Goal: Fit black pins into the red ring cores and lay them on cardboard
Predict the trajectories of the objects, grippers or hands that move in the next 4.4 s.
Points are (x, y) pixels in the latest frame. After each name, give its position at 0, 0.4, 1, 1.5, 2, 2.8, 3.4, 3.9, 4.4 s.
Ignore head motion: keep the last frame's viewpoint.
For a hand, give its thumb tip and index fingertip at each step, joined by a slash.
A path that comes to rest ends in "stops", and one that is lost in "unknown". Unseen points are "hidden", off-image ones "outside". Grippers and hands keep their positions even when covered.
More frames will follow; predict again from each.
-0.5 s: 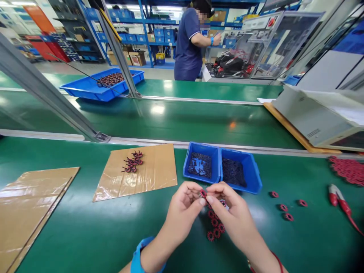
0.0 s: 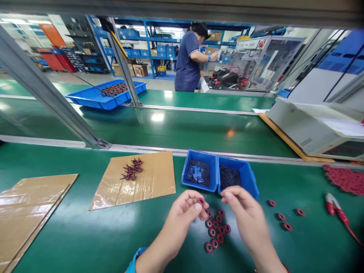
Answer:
red wire-wound ring core: (201, 202) (204, 207) (197, 198) (197, 200) (201, 206) (185, 184) (197, 201) (207, 211) (209, 212)
black pin: hidden hidden hidden hidden (207, 210) (226, 185) (207, 202) (217, 202) (215, 205)
left hand: (204, 203)/(203, 201) (206, 205)/(205, 205) (198, 198)/(200, 196) (200, 199)/(200, 197) (202, 208)/(204, 203) (186, 186)/(184, 181) (200, 204)/(201, 198) (208, 212)/(208, 208) (210, 214)/(209, 209)
right hand: (223, 193)/(221, 195) (223, 193)/(222, 200) (224, 175)/(220, 175) (231, 173)/(223, 171) (206, 209)/(204, 220) (232, 190)/(225, 194) (213, 199)/(209, 201) (222, 198)/(221, 199) (219, 203)/(217, 205)

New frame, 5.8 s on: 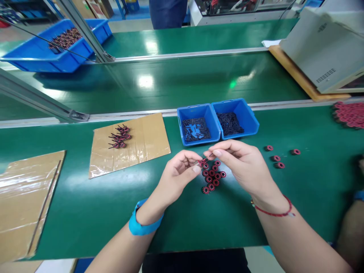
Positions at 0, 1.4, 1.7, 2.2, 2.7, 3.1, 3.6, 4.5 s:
red wire-wound ring core: (202, 163) (201, 163) (200, 162) (190, 157) (200, 163) (196, 161) (199, 163) (199, 166)
black pin: (207, 157) (203, 157) (202, 156) (193, 150) hidden hidden hidden hidden
left hand: (202, 166)/(202, 161) (202, 166)/(201, 160) (200, 166)/(201, 159) (192, 157)/(194, 152) (201, 167)/(198, 160) (198, 162)/(196, 159) (198, 161)/(203, 160) (196, 159)/(201, 166)
right hand: (212, 150)/(209, 153) (205, 157)/(204, 159) (206, 156)/(202, 159) (205, 156)/(196, 147) (201, 158)/(202, 162) (206, 155)/(204, 150) (208, 155)/(205, 153) (204, 160)/(200, 163)

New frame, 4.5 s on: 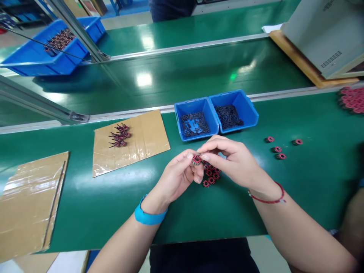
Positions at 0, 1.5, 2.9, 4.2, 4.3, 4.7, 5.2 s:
red wire-wound ring core: (196, 160) (179, 147) (191, 152) (191, 150) (191, 150) (191, 150) (186, 149)
black pin: hidden (193, 123) (203, 147) (203, 146) (202, 146) (204, 145) hidden
left hand: (193, 154)/(199, 160) (183, 144)/(185, 147) (189, 149)/(195, 153) (193, 152)/(194, 149) (193, 152)/(195, 149) (193, 152)/(195, 148) (188, 149)/(189, 147)
right hand: (202, 154)/(197, 157) (191, 119)/(195, 122) (209, 141)/(209, 142) (208, 141)/(210, 142) (207, 142)/(209, 142) (209, 140)/(211, 141) (195, 130)/(190, 126)

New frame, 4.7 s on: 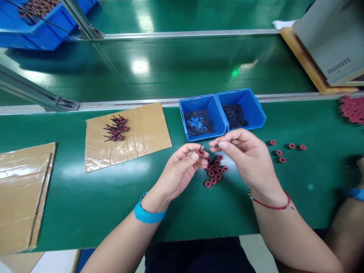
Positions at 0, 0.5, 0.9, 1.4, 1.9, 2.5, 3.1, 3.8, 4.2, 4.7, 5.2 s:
red wire-wound ring core: (201, 153) (197, 151) (189, 144) (196, 153) (202, 158) (204, 158) (199, 153) (135, 134) (131, 135) stops
red wire-wound ring core: (208, 184) (208, 184) (208, 184) (208, 184) (208, 184) (208, 184) (208, 184) (208, 184) (208, 184) (206, 175) (202, 159)
black pin: hidden hidden hidden (204, 149) (213, 149) (212, 151) (203, 145) hidden hidden hidden hidden
black pin: hidden hidden hidden hidden hidden hidden hidden hidden (237, 114) (227, 135) hidden
left hand: (200, 153)/(202, 149) (195, 150)/(195, 147) (186, 141)/(190, 142) (193, 147)/(201, 150) (201, 151)/(205, 158) (203, 152)/(204, 158) (198, 151)/(203, 145) (137, 137)/(138, 134) (169, 149)/(169, 144) (208, 181)/(210, 177) (210, 165)/(206, 156)
right hand: (218, 142)/(221, 143) (200, 129)/(195, 124) (193, 122)/(191, 126) (203, 148)/(198, 153) (217, 142)/(219, 144) (215, 147)/(215, 149) (229, 123)/(227, 113) (229, 114)/(225, 117) (241, 114)/(232, 114) (231, 137)/(222, 136) (210, 160)/(204, 166)

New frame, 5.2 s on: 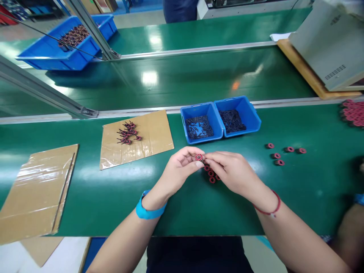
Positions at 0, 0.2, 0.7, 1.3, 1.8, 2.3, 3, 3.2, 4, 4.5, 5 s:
left hand: (205, 163)/(203, 155) (206, 163)/(203, 155) (203, 162)/(201, 158) (203, 162)/(202, 160) (196, 158)/(198, 152) (205, 163)/(204, 157) (205, 163)/(204, 157) (206, 162)/(204, 156) (204, 158)/(205, 158) (199, 152)/(199, 153) (205, 158)/(201, 155)
right hand: (207, 160)/(202, 166) (208, 156)/(201, 161) (209, 157)/(212, 158) (206, 157)/(204, 156) (215, 151)/(215, 155) (207, 157)/(204, 157) (204, 157)/(204, 158) (205, 156)/(205, 157) (208, 158)/(205, 159) (212, 153)/(212, 155) (208, 156)/(205, 158)

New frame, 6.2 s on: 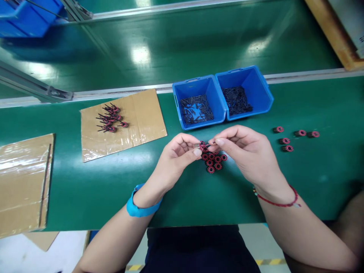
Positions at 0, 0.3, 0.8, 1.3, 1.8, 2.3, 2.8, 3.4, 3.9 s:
red wire-wound ring core: (202, 146) (203, 146) (201, 146) (203, 148) (194, 145) (196, 145) (196, 144) (201, 149) (201, 155)
left hand: (204, 150)/(200, 145) (203, 151)/(200, 145) (199, 146)/(201, 140) (200, 147)/(205, 142) (194, 141)/(201, 141) (195, 145)/(196, 140) (198, 144)/(197, 141) (200, 145)/(206, 148) (202, 147)/(204, 156)
right hand: (215, 139)/(216, 142) (212, 141)/(214, 143) (217, 136)/(213, 140) (209, 144)/(207, 146) (207, 145)/(193, 143) (206, 145)/(205, 143) (219, 136)/(218, 137) (210, 145)/(203, 140) (209, 152)/(203, 154)

